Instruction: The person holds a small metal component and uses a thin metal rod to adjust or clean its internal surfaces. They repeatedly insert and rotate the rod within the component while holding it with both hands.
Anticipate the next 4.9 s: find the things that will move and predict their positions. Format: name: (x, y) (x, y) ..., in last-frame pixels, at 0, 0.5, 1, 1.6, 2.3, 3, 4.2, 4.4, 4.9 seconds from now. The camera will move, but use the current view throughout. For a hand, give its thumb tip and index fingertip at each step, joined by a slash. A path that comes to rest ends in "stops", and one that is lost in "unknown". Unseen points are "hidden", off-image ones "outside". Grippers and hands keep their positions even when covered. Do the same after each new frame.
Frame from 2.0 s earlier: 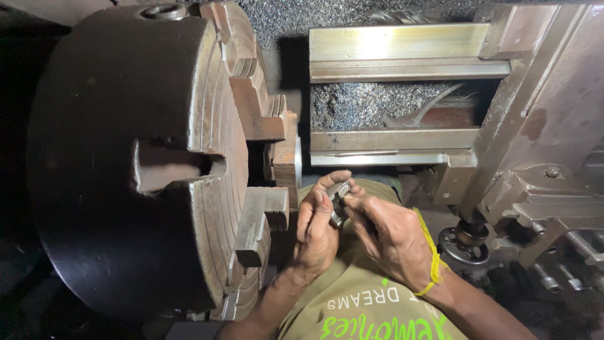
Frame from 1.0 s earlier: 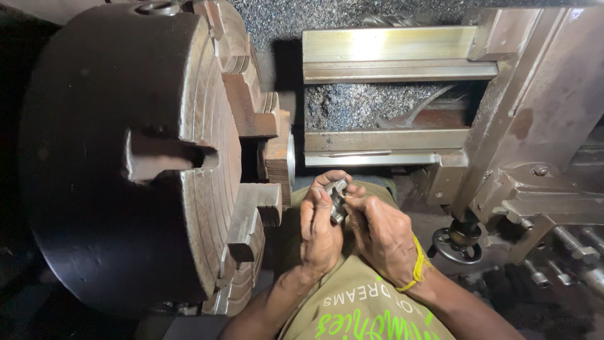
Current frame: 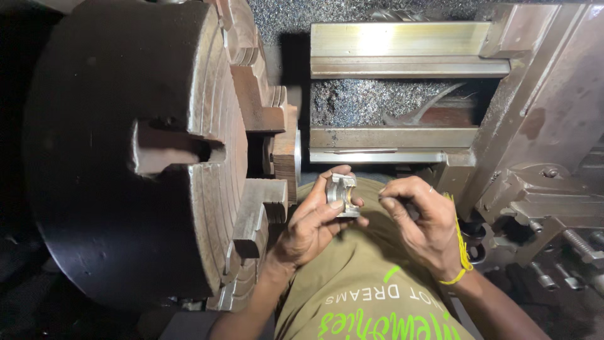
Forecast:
half-ring metal component: (343, 195) (338, 196) (334, 200) (332, 203) (330, 192) (333, 192) (328, 188) (328, 182) (320, 187)
thin metal scraping tool: (381, 196) (363, 204) (346, 211) (341, 210) (347, 202) (354, 195) hidden hidden (391, 163)
left hand: (330, 199)/(346, 173) (306, 181)/(349, 186) (304, 182)/(342, 182) (306, 193)/(317, 192) (311, 185)/(329, 190) (302, 175)/(342, 180) (312, 183)/(328, 196) (318, 182)/(330, 189) (302, 183)/(331, 178)
right hand: (382, 198)/(384, 191) (379, 218)/(368, 200) (367, 222)/(352, 205) (365, 218)/(348, 205) (360, 218)/(341, 191) (374, 206)/(362, 192) (359, 220)/(341, 192) (359, 220)/(345, 198) (403, 182)/(393, 164)

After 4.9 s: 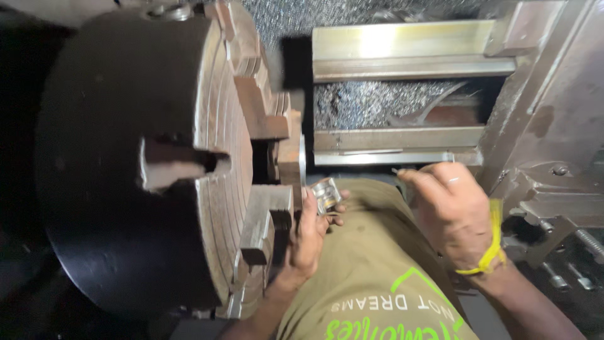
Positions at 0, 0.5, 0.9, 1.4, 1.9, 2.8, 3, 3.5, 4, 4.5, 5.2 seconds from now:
half-ring metal component: (326, 195) (331, 204) (333, 203) (326, 194) (347, 206) (342, 189) (343, 189) (344, 185) (329, 178) (335, 184) (333, 188)
thin metal scraping tool: (396, 172) (356, 207) (341, 211) (394, 165) (443, 149) (352, 197) (357, 200) (353, 191) (417, 139) hidden hidden
left hand: (308, 191)/(337, 185) (307, 198)/(342, 196) (311, 198)/(338, 203) (302, 190)/(339, 185) (308, 199)/(363, 190) (319, 192)/(350, 179) (326, 197)/(344, 171) (323, 193)/(345, 178) (300, 185)/(332, 179) (303, 180)/(343, 171) (298, 177)/(344, 179)
right hand: (409, 191)/(399, 173) (377, 214)/(369, 202) (366, 218)/(352, 205) (412, 179)/(407, 165) (447, 159)/(446, 142) (362, 211)/(363, 196) (362, 213)/(360, 201) (364, 207)/(361, 190) (416, 152)/(426, 143) (385, 195)/(385, 186) (368, 204)/(370, 160)

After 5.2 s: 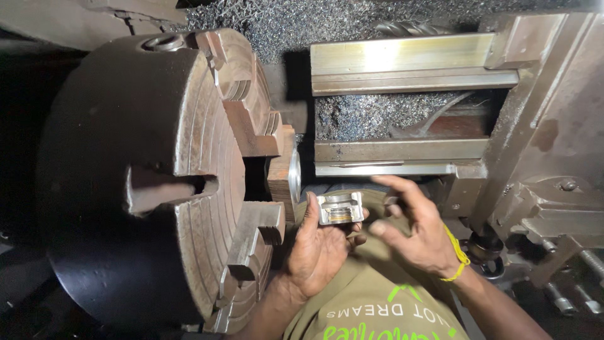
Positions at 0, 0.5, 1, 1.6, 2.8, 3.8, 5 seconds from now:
half-ring metal component: (341, 208) (341, 207) (344, 206) (346, 210) (348, 206) (328, 189) (327, 192)
thin metal scraping tool: hidden hidden hidden hidden hidden (347, 194) (347, 212)
left hand: (306, 196)/(351, 199) (310, 194)/(355, 196) (310, 191)/(354, 197) (325, 192)/(344, 199) (326, 180)/(363, 197) (311, 186)/(332, 173) (309, 186)/(329, 178)
right hand: (375, 226)/(378, 182) (356, 230)/(356, 189) (358, 227)/(359, 193) (350, 231)/(355, 196) (347, 222)/(363, 201) (358, 206)/(357, 196) (356, 224)/(356, 215)

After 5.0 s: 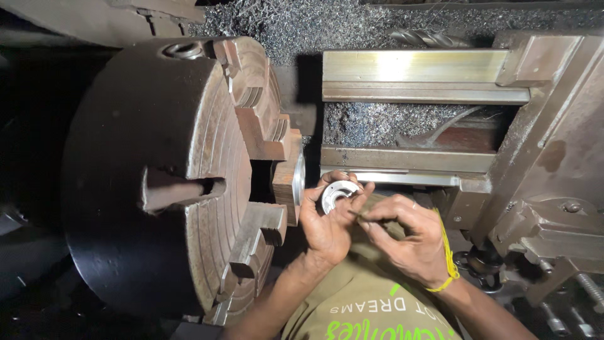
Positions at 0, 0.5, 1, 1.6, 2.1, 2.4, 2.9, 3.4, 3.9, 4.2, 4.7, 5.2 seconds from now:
half-ring metal component: (338, 194) (343, 193) (341, 188) (346, 196) (346, 194) (346, 191) (353, 202) (352, 202) (349, 195) (350, 195) (354, 199) (357, 205)
thin metal scraping tool: (357, 214) (347, 200) hidden hidden hidden hidden (377, 201) (364, 193) (354, 187) (353, 186) (371, 194) (392, 202)
left hand: (320, 187)/(341, 180) (326, 190)/(347, 179) (323, 182)/(345, 170) (326, 184)/(352, 183) (325, 182)/(351, 181) (314, 179)/(350, 173) (317, 185)/(357, 182) (329, 192)/(356, 186) (331, 186)/(355, 181) (332, 186)/(356, 180) (326, 185)/(359, 182) (327, 188)/(367, 187)
right hand: (365, 226)/(366, 218) (353, 217)/(345, 202) (377, 225)/(373, 194) (380, 257)/(364, 230) (366, 254)/(344, 215) (388, 241)/(383, 223) (375, 215)/(379, 195) (365, 218)/(353, 198) (361, 209)/(353, 195) (360, 206)/(353, 194) (364, 224)/(356, 205) (383, 211)/(392, 192)

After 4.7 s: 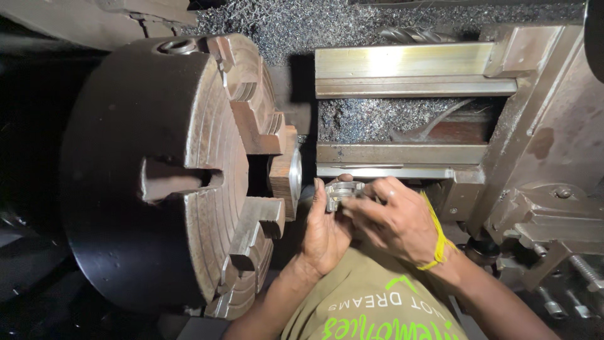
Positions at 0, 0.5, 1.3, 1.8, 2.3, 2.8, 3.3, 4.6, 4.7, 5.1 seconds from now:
half-ring metal component: (343, 195) (347, 201) (342, 204) (345, 211) (341, 220) (344, 211) (331, 213) (342, 204) (348, 203) (349, 212)
thin metal scraping tool: (361, 188) (381, 196) hidden hidden hidden hidden hidden hidden hidden hidden
left hand: (315, 183)/(348, 178) (317, 186)/(356, 183) (313, 190)/(353, 188) (320, 203)/(344, 195) (310, 200)/(349, 211) (319, 190)/(353, 196) (309, 200)/(336, 180) (343, 222)/(322, 192) (348, 221)/(324, 194) (353, 231)/(331, 197)
right hand: (355, 219)/(346, 200) (373, 205)/(381, 185) (362, 204)/(359, 182) (350, 196)/(345, 176) (353, 223)/(359, 197) (348, 234)/(352, 188) (340, 232)/(346, 206) (358, 223)/(349, 190) (364, 219)/(348, 190) (371, 223)/(345, 197)

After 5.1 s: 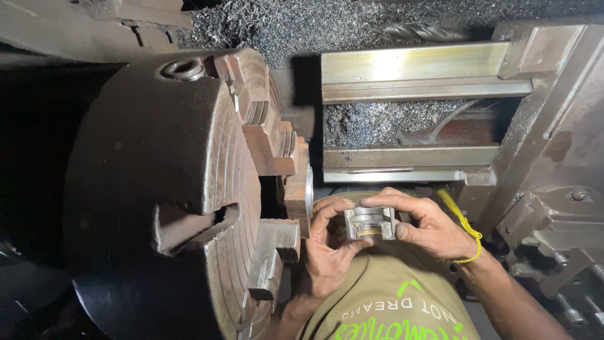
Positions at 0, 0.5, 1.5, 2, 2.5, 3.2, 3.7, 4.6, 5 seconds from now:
half-ring metal component: (370, 223) (369, 222) (376, 222) (377, 226) (376, 226) (376, 226) (376, 226) (354, 223) (369, 235)
left hand: (374, 242)/(351, 207) (371, 243)/(352, 209) (374, 241)/(360, 207) (370, 244)/(359, 217) (365, 245)/(357, 221) (369, 246)/(358, 214) (371, 244)/(359, 204) (370, 252)/(351, 200) (375, 260)/(371, 204)
right hand: (394, 236)/(365, 206) (393, 234)/(364, 206) (392, 227)/(370, 204) (395, 229)/(374, 203) (398, 234)/(379, 205) (399, 234)/(381, 207) (397, 239)/(384, 210) (387, 218)/(386, 201) (377, 221)/(382, 202)

